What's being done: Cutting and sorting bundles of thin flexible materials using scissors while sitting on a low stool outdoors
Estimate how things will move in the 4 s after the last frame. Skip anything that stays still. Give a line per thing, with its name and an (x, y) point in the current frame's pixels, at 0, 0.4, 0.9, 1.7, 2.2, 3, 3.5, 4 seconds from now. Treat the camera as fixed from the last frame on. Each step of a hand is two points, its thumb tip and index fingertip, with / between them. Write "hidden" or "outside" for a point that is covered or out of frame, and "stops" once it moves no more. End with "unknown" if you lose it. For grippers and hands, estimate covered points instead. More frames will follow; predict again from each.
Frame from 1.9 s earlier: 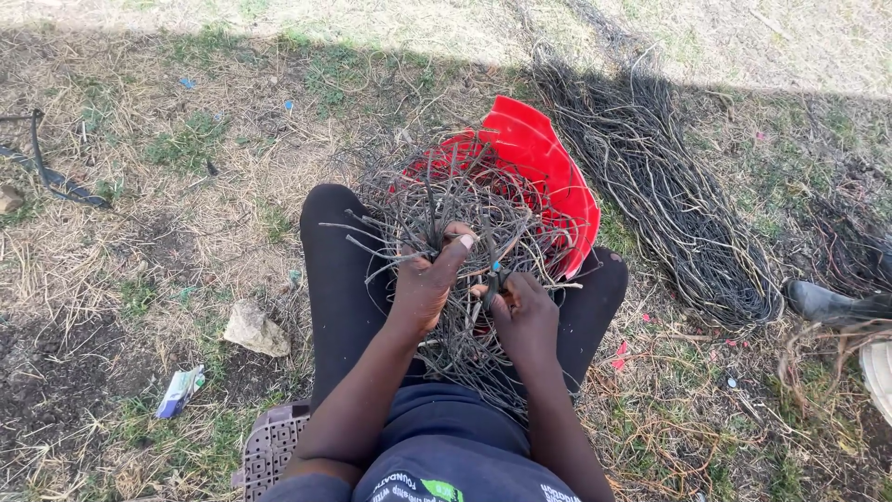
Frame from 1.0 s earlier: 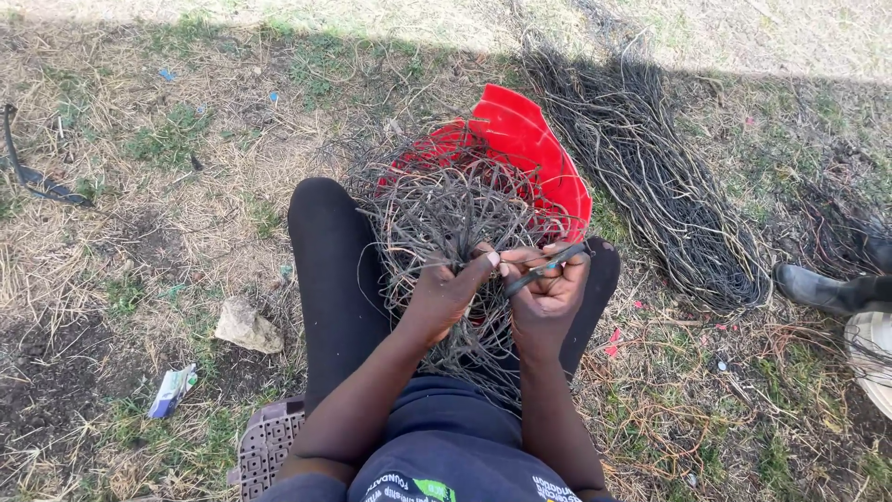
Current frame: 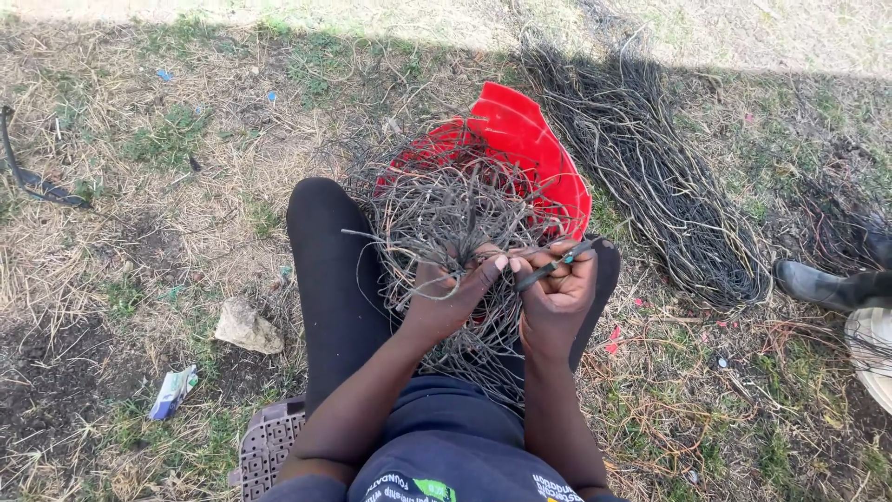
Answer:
black-handled scissors: (567, 259) (690, 255) (794, 263) (806, 282) (606, 254) (552, 248) (621, 325) (480, 273)
bunch of thin grey strands: (460, 282) (435, 286) (394, 300) (363, 281) (413, 308) (473, 288) (442, 278) (430, 267)
left hand: (490, 260)/(476, 250) (481, 254)/(467, 242) (391, 215)/(388, 211) (344, 199)/(335, 200) (380, 202)/(354, 178) (508, 258)/(508, 279) (473, 229)/(475, 225) (460, 227)/(462, 213)
right hand: (520, 256)/(560, 250) (607, 243)/(654, 248) (715, 259)/(737, 251) (719, 286)/(746, 267) (565, 260)/(598, 246) (513, 260)/(542, 245) (540, 295)/(587, 269) (462, 301)/(489, 290)

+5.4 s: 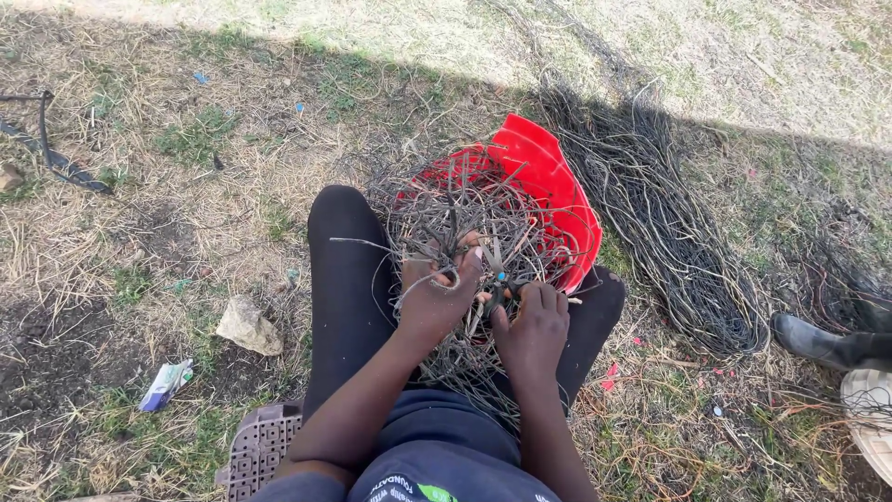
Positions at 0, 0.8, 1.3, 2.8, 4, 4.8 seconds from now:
black-handled scissors: (500, 279) (495, 277) (483, 289) (497, 282) stops
left hand: (418, 255)/(446, 251) (446, 254)/(436, 230) (467, 266)/(450, 226) (479, 252)/(466, 252) (478, 246)/(464, 283) (468, 249)/(440, 287)
right hand: (498, 309)/(516, 299) (496, 308)/(510, 304) (470, 309)/(481, 313) (483, 310)/(505, 308) stops

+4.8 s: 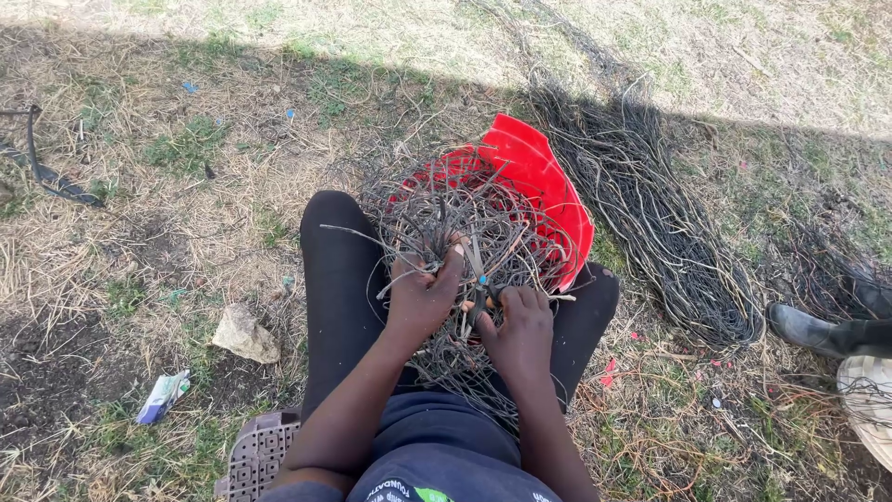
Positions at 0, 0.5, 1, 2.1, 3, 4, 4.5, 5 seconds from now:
black-handled scissors: (482, 280) (478, 284) (483, 280) (499, 278) (555, 267) (693, 281) (883, 320) hidden
bunch of thin grey strands: (436, 286) (434, 286) (437, 287) (432, 285) (463, 294) (473, 278) (364, 281) (296, 313)
left hand: (458, 249)/(432, 288) (458, 249)/(432, 285) (454, 249)/(430, 283) (455, 229)/(444, 259) (471, 285)/(453, 298) (522, 246)/(517, 243) (270, 144)/(304, 148) (101, 159)/(129, 149)
right hand: (477, 312)/(497, 309) (479, 314)/(494, 313) (474, 308)/(497, 304) (472, 302)/(503, 303) (507, 275)/(546, 263) (621, 272)/(675, 263) (852, 311)/(860, 299) (879, 338)/(889, 347)

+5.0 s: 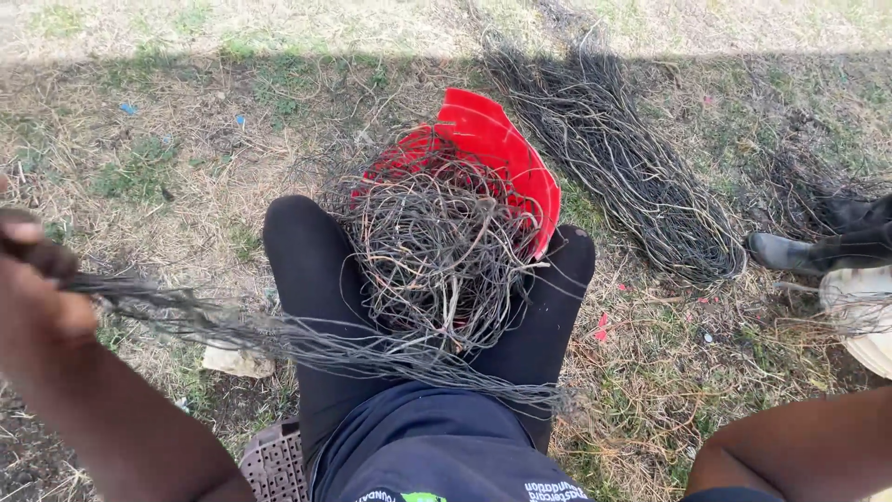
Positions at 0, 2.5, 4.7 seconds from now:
bunch of thin grey strands: (265, 335) (298, 321) (399, 329)
left hand: (10, 215)/(43, 198) (295, 161)/(300, 186) (202, 169)/(221, 195)
right hand: (852, 257)/(863, 264) (765, 171)/(760, 156) (798, 376)/(829, 371)

